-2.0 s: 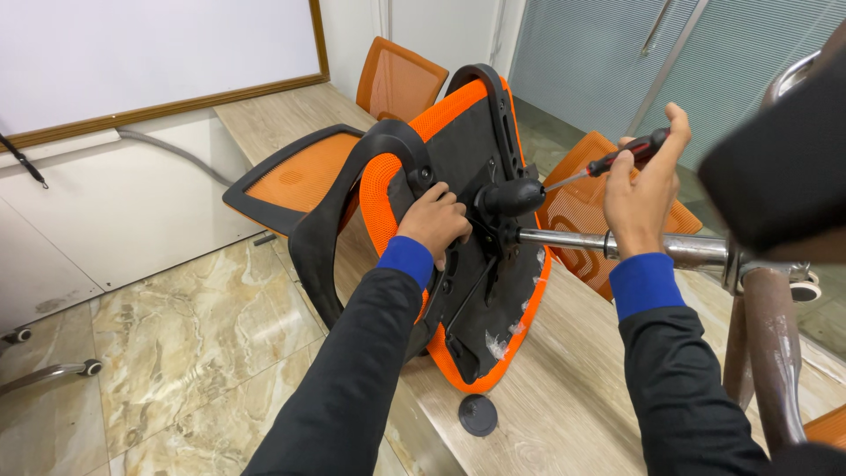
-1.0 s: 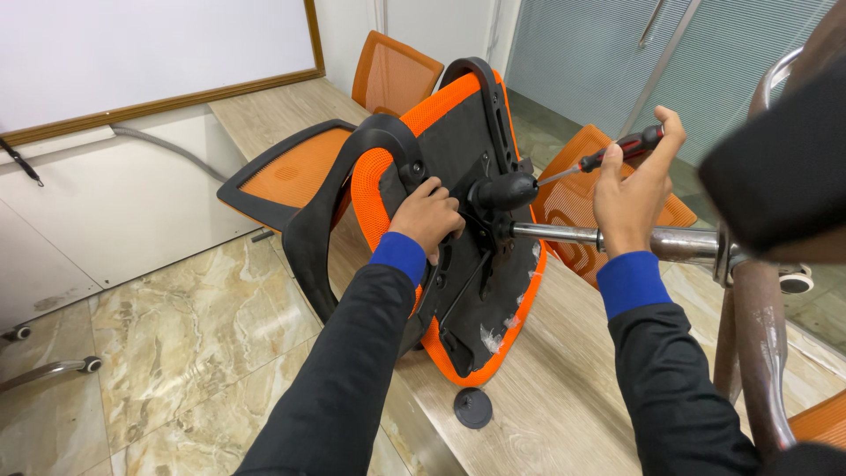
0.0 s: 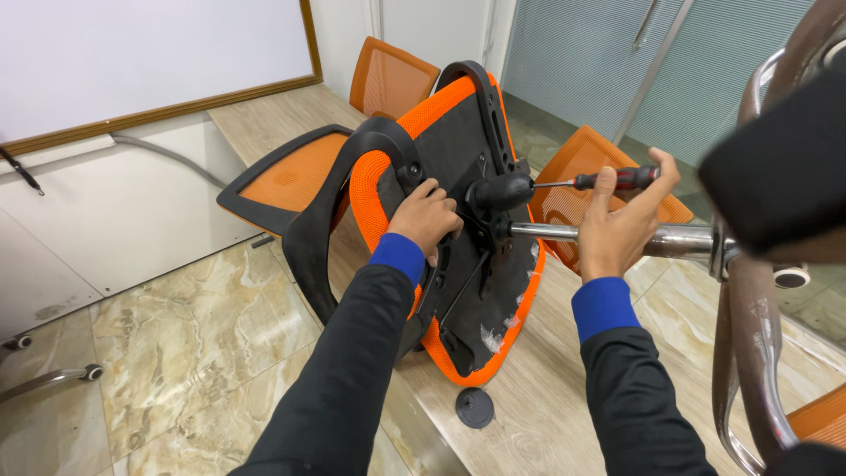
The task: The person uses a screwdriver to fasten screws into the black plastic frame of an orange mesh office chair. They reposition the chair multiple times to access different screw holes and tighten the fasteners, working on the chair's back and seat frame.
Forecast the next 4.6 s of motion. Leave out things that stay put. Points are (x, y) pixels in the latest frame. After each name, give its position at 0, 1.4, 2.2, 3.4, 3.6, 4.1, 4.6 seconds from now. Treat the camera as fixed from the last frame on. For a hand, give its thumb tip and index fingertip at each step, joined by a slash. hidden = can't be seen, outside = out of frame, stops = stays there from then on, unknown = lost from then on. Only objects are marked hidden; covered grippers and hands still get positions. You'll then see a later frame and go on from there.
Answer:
red and black screwdriver: (592, 181) (592, 184) (595, 191) (594, 187) (591, 182) (564, 173) (588, 143)
right hand: (612, 172)/(660, 147) (612, 180)/(658, 149) (616, 187)/(656, 166) (614, 183)/(656, 160) (607, 184)/(654, 149) (570, 160)/(608, 127) (591, 134)/(622, 89)

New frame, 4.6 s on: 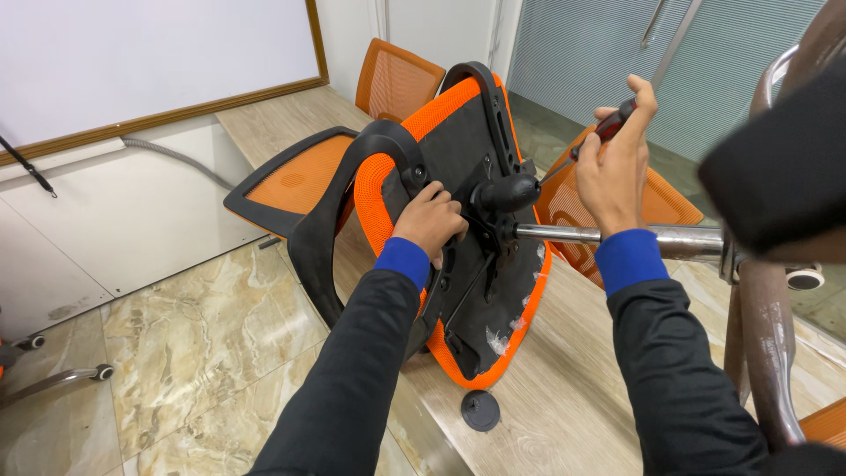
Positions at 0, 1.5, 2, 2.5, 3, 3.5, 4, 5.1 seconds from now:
red and black screwdriver: (592, 140) (596, 152) (590, 152) (597, 155) (585, 159) (595, 159) stops
left hand: (441, 243)/(454, 235) (437, 246)/(453, 236) (444, 238)/(455, 234) (444, 236)/(453, 234) (445, 232)/(452, 233) (445, 232)/(452, 233) (443, 246)/(456, 235) (476, 274)/(473, 276)
right hand: (595, 131)/(626, 84) (605, 134)/(650, 91) (609, 125)/(642, 94) (623, 133)/(655, 99) (596, 132)/(619, 134) (611, 129)/(619, 127) (618, 136)/(622, 140) (625, 135)/(627, 139)

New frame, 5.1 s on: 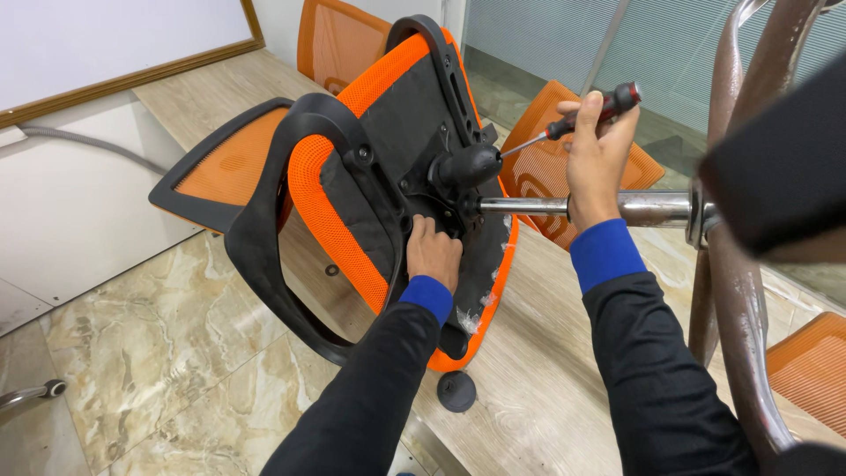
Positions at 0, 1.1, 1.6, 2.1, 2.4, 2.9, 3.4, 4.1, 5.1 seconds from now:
red and black screwdriver: (566, 126) (561, 123) (555, 112) (547, 61) (519, 87) (513, 64) (504, 58) (498, 40) (495, 65)
left hand: (444, 255)/(440, 257) (439, 276)/(432, 271) (458, 198)/(457, 178) (408, 132)/(389, 59) (406, 137)/(386, 61) (406, 136)/(382, 59) (404, 131)/(379, 56) (400, 128)/(374, 55) (393, 130)/(367, 58)
right hand: (595, 95)/(597, 99) (580, 94)/(593, 104) (569, 80)/(596, 77) (577, 31)/(616, 20) (535, 77)/(571, 69) (522, 55)/(580, 45) (516, 53)/(558, 45) (509, 29)/(535, 11) (505, 52)/(512, 59)

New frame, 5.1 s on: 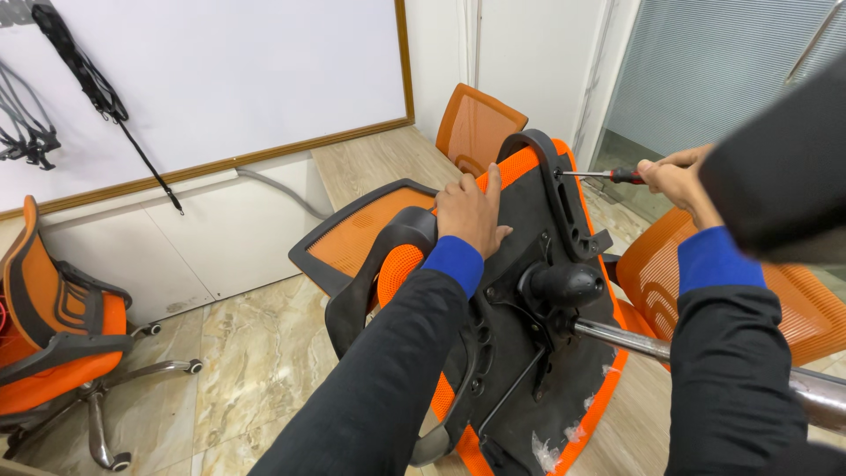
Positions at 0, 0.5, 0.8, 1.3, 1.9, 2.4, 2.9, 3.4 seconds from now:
red and black screwdriver: (628, 176) (623, 173) (619, 170) (617, 168) (615, 163) (612, 161) (608, 168) (611, 178)
right hand: (642, 165)/(650, 172) (629, 172)/(642, 169) (630, 158)/(645, 173) (625, 166)/(642, 163) (621, 162)/(638, 155) (627, 153)/(638, 160) (618, 174)/(636, 175) (606, 175)/(621, 199)

